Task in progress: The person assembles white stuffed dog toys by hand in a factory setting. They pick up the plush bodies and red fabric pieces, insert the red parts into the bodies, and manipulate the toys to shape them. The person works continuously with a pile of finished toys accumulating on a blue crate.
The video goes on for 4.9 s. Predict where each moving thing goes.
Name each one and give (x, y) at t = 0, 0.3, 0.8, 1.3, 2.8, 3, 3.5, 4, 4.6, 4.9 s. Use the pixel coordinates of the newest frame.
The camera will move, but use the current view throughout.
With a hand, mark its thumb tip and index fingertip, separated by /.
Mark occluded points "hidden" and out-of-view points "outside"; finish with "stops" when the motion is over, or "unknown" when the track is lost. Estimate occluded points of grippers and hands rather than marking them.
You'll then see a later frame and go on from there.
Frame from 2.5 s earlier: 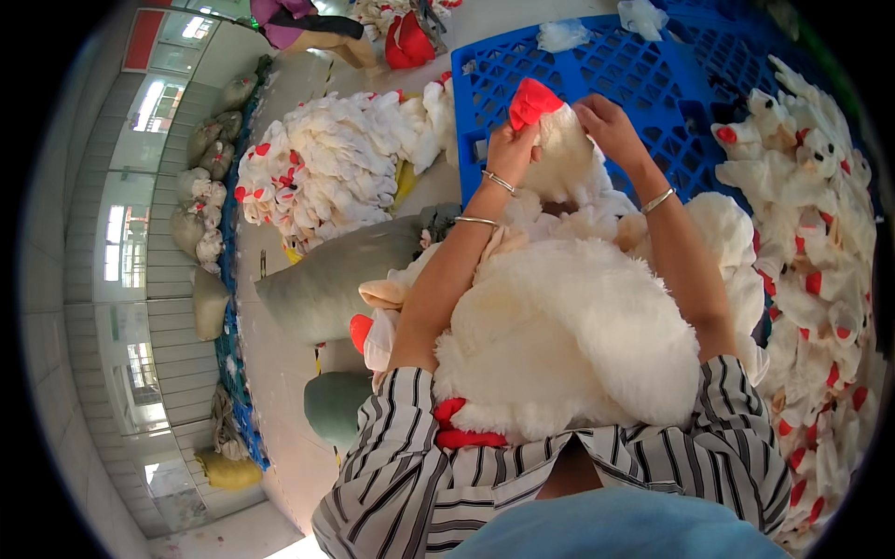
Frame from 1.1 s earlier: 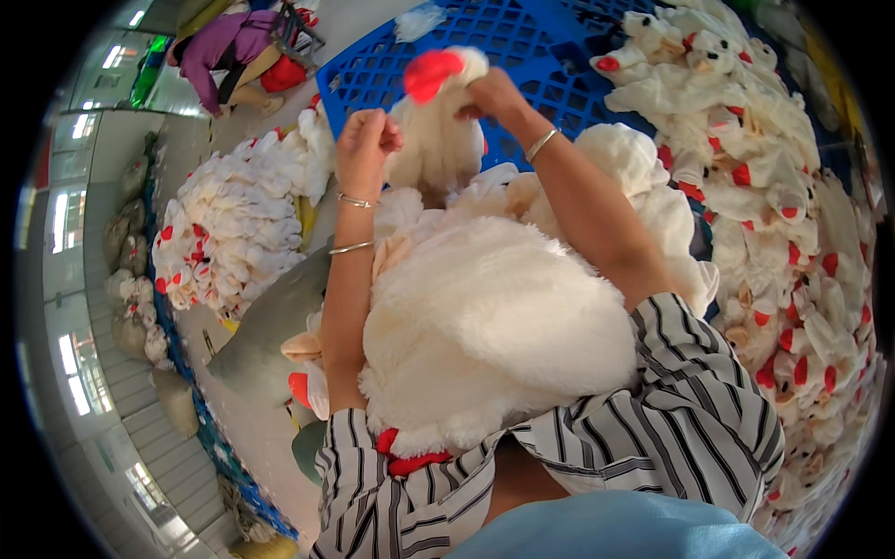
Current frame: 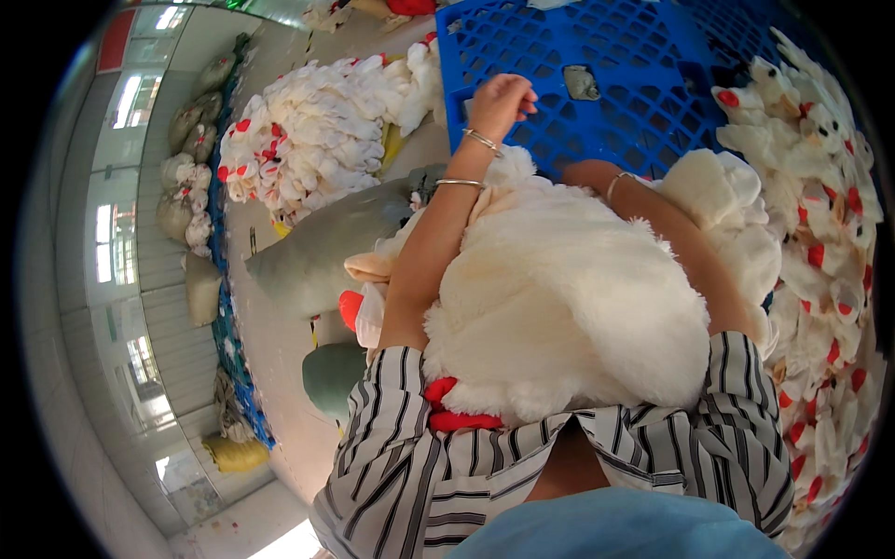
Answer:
white plush toy skin with red paws: hidden (595, 182) (597, 104) (533, 88) (584, 80) (562, 83) (521, 105) (551, 117) (566, 119) (566, 117)
left hand: (525, 80)/(530, 88) (572, 108)/(570, 113) (562, 163)/(563, 158) (503, 66)/(505, 64) (552, 111)/(548, 99) (509, 76)/(505, 68) (490, 58)/(511, 81) (533, 70)/(519, 77) (542, 84)/(523, 86) (539, 80)/(538, 76)
right hand: (565, 190)/(569, 192) (569, 172)/(565, 172) (644, 34)/(637, 32) (579, 61)/(580, 55) (601, 39)/(589, 43) (593, 41)/(582, 46) (544, 92)/(546, 68) (540, 98)/(535, 92) (563, 75)/(565, 75) (557, 69)/(557, 72)

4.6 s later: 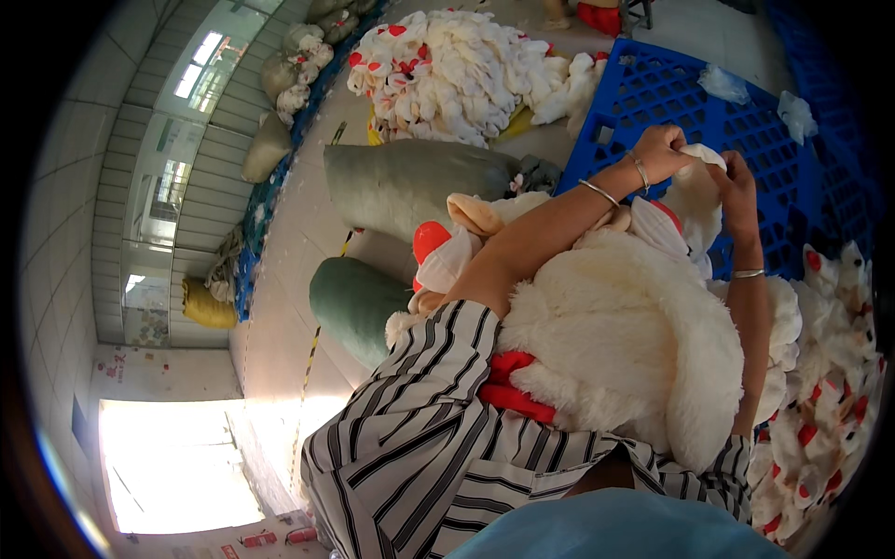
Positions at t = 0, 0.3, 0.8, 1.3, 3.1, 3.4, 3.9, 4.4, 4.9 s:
white plush toy skin with red paws: (695, 198) (697, 197) (692, 201) (689, 204) (741, 170) (716, 175) (703, 175) (677, 146) (676, 152)
left hand: (693, 161)/(678, 152) (694, 156)/(693, 152) (686, 149)/(691, 152) (686, 158)/(689, 158) (682, 127)/(694, 144) (698, 195)/(700, 180) (692, 145)/(694, 145) (604, 57)/(603, 57) (567, 54)/(572, 51)
right hand: (713, 164)/(714, 165) (713, 158)/(711, 160) (704, 164)/(711, 171) (693, 168)/(706, 178) (769, 172)/(762, 161) (734, 165)/(726, 150) (713, 189)/(706, 164) (726, 168)/(718, 156) (724, 162)/(714, 156)

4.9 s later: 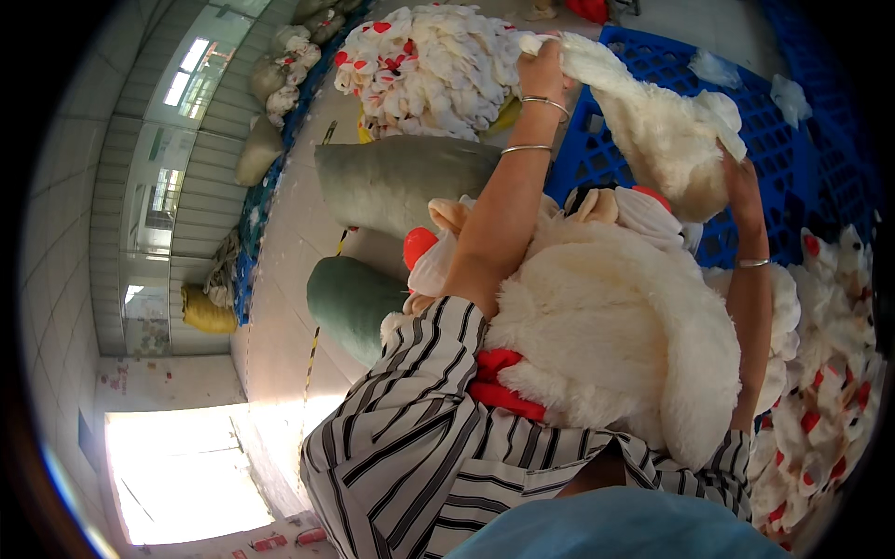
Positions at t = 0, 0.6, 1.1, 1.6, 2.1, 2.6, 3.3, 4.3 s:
white plush toy skin with red paws: (668, 137) (662, 146) (852, 207) hidden hidden hidden hidden hidden
white plush toy skin with red paws and bow: (647, 218) (647, 218) (647, 218) (643, 225) (712, 234) (712, 229) (642, 103) (702, 188)
left hand: (551, 41)/(557, 38) (528, 39)/(532, 33) (585, 57)/(587, 51) (615, 70)/(623, 67) (667, 111)/(671, 110) (704, 169)/(694, 164) (635, 72)/(635, 67) (663, 93)/(676, 99)
right hand: (718, 145)/(708, 140) (705, 151)/(699, 162) (862, 215)/(867, 224) (621, 197)/(624, 198) (744, 144)/(744, 142) (756, 150)/(764, 144) (660, 164)/(673, 150) (741, 150)/(713, 135)

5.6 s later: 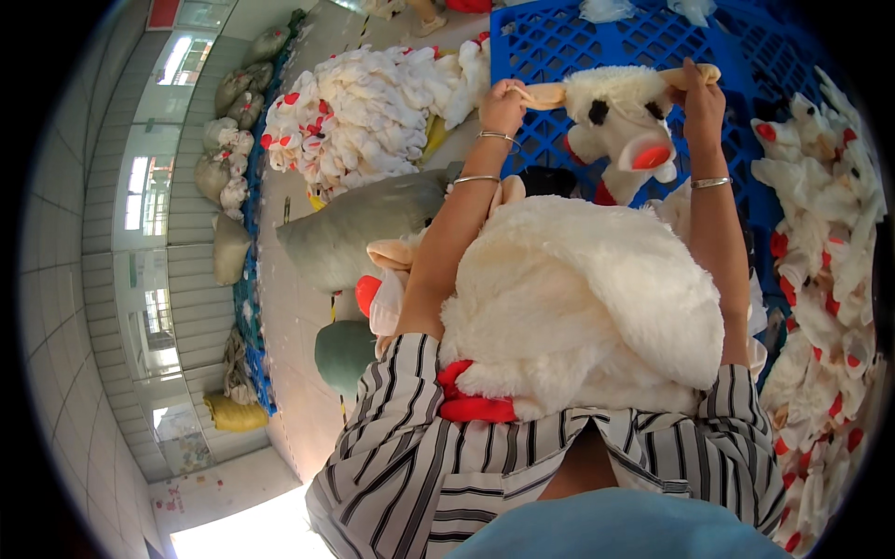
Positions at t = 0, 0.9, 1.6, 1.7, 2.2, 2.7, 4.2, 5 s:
white plush toy skin with red paws and bow: (622, 129) (600, 127) (618, 135) (622, 137) (617, 113) (633, 118) (580, 140) (537, 127)
left hand: (516, 90)/(525, 91) (542, 84)/(549, 86) (590, 114)/(584, 123) (595, 126)/(583, 119) (596, 120)/(591, 111) (618, 155)/(613, 140) (525, 93)/(520, 89) (416, 82)/(426, 91)
right hand: (683, 62)/(674, 71) (592, 103)/(596, 86) (673, 64)/(655, 65) (667, 62)/(648, 60) (635, 85)/(630, 72) (661, 72)/(637, 68) (658, 62)/(656, 63) (703, 57)/(698, 54)

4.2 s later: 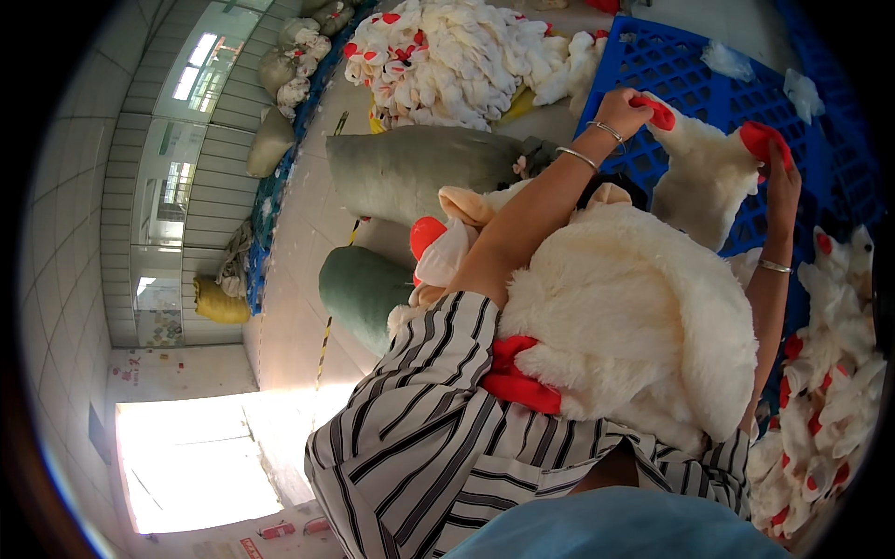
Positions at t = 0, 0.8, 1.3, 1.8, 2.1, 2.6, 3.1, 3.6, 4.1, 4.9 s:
white plush toy skin with red paws and bow: (706, 179) (686, 155) (671, 153) (701, 143) (749, 171) (868, 373) (868, 380) stops
left hand: (647, 106)/(643, 100) (552, 47)/(557, 59) (565, 30)/(567, 39) (634, 20)/(646, 33) (715, 126)/(720, 123) (725, 177)/(728, 181) (723, 189)/(722, 196) (722, 194)/(722, 202) (723, 197)/(722, 205) (729, 213)/(727, 219)
right hand: (775, 142)/(771, 140) (813, 160)/(809, 154) (792, 154)/(784, 148) (655, 211)/(646, 185) (817, 181)/(804, 169) (827, 261)/(820, 257) (727, 303)/(721, 312) (725, 307)/(719, 315) (723, 307)/(717, 316) (786, 220)/(785, 218)

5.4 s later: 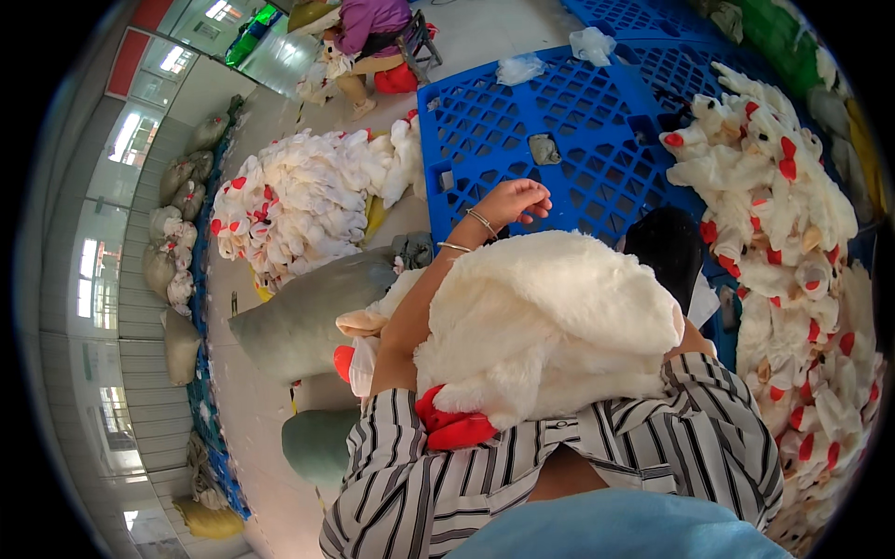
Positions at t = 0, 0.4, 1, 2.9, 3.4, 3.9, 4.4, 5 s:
white plush toy skin with red paws and tan ears: hidden hidden (605, 132) (540, 127) (510, 126) (559, 132) (570, 168) (539, 155)
left hand: (544, 190)/(548, 196) (550, 183)/(555, 189) (538, 182)/(557, 186) (519, 121)/(524, 121) (459, 100)/(462, 88) (560, 175)/(550, 146) (532, 162)/(532, 162) (455, 97)/(493, 97)
right hand: (549, 266)/(550, 259) (566, 233)/(565, 224) (652, 59)/(660, 42) (550, 124)/(543, 125) (559, 113)/(552, 122) (538, 141)/(534, 150) (614, 102)/(598, 117) (571, 108)/(533, 116)

